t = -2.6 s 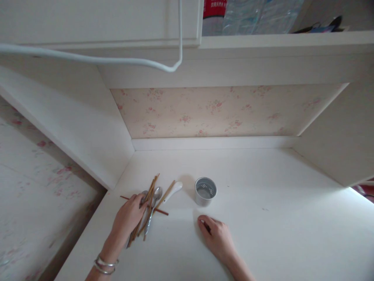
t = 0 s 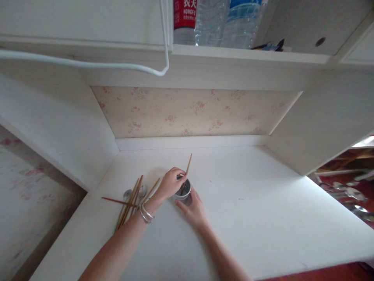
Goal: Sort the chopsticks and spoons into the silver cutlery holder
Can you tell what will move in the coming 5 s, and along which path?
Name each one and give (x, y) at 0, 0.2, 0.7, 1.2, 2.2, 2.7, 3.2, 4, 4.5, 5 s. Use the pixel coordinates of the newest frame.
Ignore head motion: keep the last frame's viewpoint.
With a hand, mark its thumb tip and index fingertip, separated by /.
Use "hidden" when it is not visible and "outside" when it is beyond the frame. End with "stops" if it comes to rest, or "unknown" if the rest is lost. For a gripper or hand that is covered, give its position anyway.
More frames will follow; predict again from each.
light wooden chopstick: (187, 172) (182, 172) (181, 174) (179, 176) stops
brown wooden chopstick: hidden hidden hidden (133, 208) (134, 210) (134, 210) (150, 173) (185, 177) (184, 176) (222, 166)
left hand: (186, 175)/(187, 175) (182, 174)/(183, 174) (180, 176)/(182, 175) (187, 198)/(175, 176) (185, 203)/(180, 183) (185, 205)/(179, 183) unknown
right hand: (178, 201)/(185, 183) (177, 202)/(185, 183) (178, 201)/(185, 183) (178, 201)/(184, 184) (124, 206)/(127, 202) (130, 202)/(131, 202) (146, 178)/(143, 176) (182, 174)/(181, 176) (182, 173)/(181, 176) (218, 161)/(207, 156)

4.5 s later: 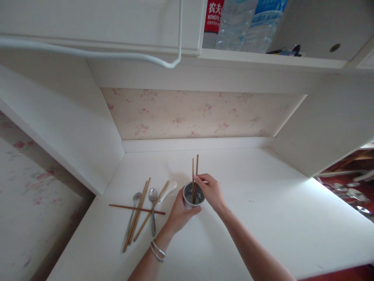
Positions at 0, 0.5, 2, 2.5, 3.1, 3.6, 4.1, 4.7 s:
brown wooden chopstick: (196, 179) (241, 168) (194, 179) (198, 180) stops
left hand: (202, 208)/(192, 187) (202, 208)/(193, 187) (201, 208)/(193, 187) (203, 208)/(196, 187) (163, 211)/(162, 208) (146, 203)/(138, 217) (137, 201)/(131, 212) (132, 195)/(130, 206)
right hand: (196, 175)/(194, 179) (239, 163)/(226, 158) (196, 181)/(192, 182) (195, 203)/(198, 179) (191, 208)/(195, 188) stops

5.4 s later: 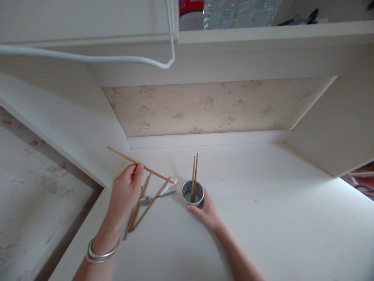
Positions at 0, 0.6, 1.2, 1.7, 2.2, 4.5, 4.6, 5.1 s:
reddish-brown wooden chopstick: (140, 165) (186, 172) (190, 175) (192, 176) (193, 176) hidden hidden hidden
light wooden chopstick: (151, 203) hidden hidden hidden hidden (150, 174) (174, 163) (204, 173)
left hand: (142, 167)/(143, 174) (185, 169)/(186, 175) (190, 172)/(190, 180) (192, 174)/(191, 182) (192, 179)/(191, 173) unknown

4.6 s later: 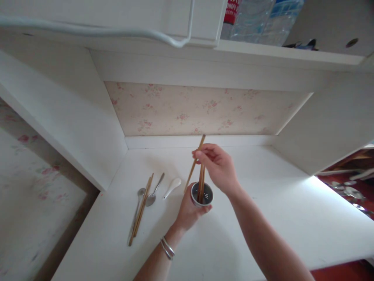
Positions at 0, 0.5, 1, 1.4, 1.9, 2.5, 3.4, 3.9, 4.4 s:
light wooden chopstick: (195, 162) (215, 172) (210, 177) (242, 156) (239, 177) (236, 159) (206, 179) (207, 180) hidden
light wooden chopstick: (140, 210) (140, 210) (140, 210) (140, 210) (140, 210) (140, 210) (140, 210) (140, 210) (143, 203)
left hand: (213, 206)/(202, 185) (214, 206)/(202, 184) (213, 205)/(202, 184) (213, 206)/(202, 184) (214, 206)/(202, 184) (214, 207)/(202, 184) (213, 206)/(203, 184) (214, 207)/(206, 185) (147, 208)/(148, 210)
right hand: (196, 154)/(196, 152) (217, 160)/(217, 159) (211, 166)/(210, 164) (258, 145)/(253, 144) (248, 174)/(241, 173) (236, 160)/(230, 161) (206, 181)/(203, 182) (201, 209)/(206, 180) (200, 209)/(204, 186)

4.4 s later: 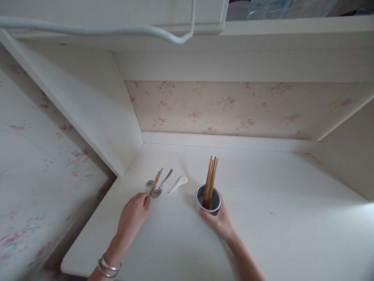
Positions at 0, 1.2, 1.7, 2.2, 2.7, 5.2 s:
light wooden chopstick: (150, 194) (173, 168) (207, 174) (210, 180) (210, 181) hidden
brown wooden chopstick: (154, 186) (154, 186) (154, 186) (154, 186) (154, 186) (197, 174)
left hand: (150, 199)/(152, 201) (175, 175)/(175, 172) (207, 180)/(206, 180) (208, 183)/(207, 184) (208, 183)/(208, 185) (205, 213)/(207, 201)
right hand: (200, 211)/(209, 189) (200, 212)/(209, 188) (201, 213)/(210, 188) (201, 212)/(210, 188) (201, 212)/(210, 187) (184, 202)/(196, 175)

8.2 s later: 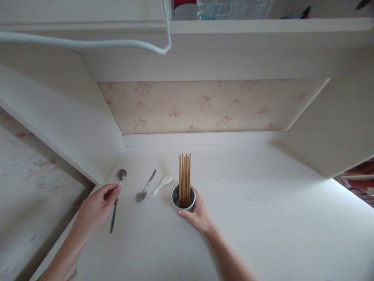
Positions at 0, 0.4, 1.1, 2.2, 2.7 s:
long-handled metal spoon: (116, 198) (169, 180) (176, 189) (175, 184) (175, 184)
left hand: (120, 189)/(119, 190) (166, 174)/(166, 175) (177, 186)/(178, 183) unknown

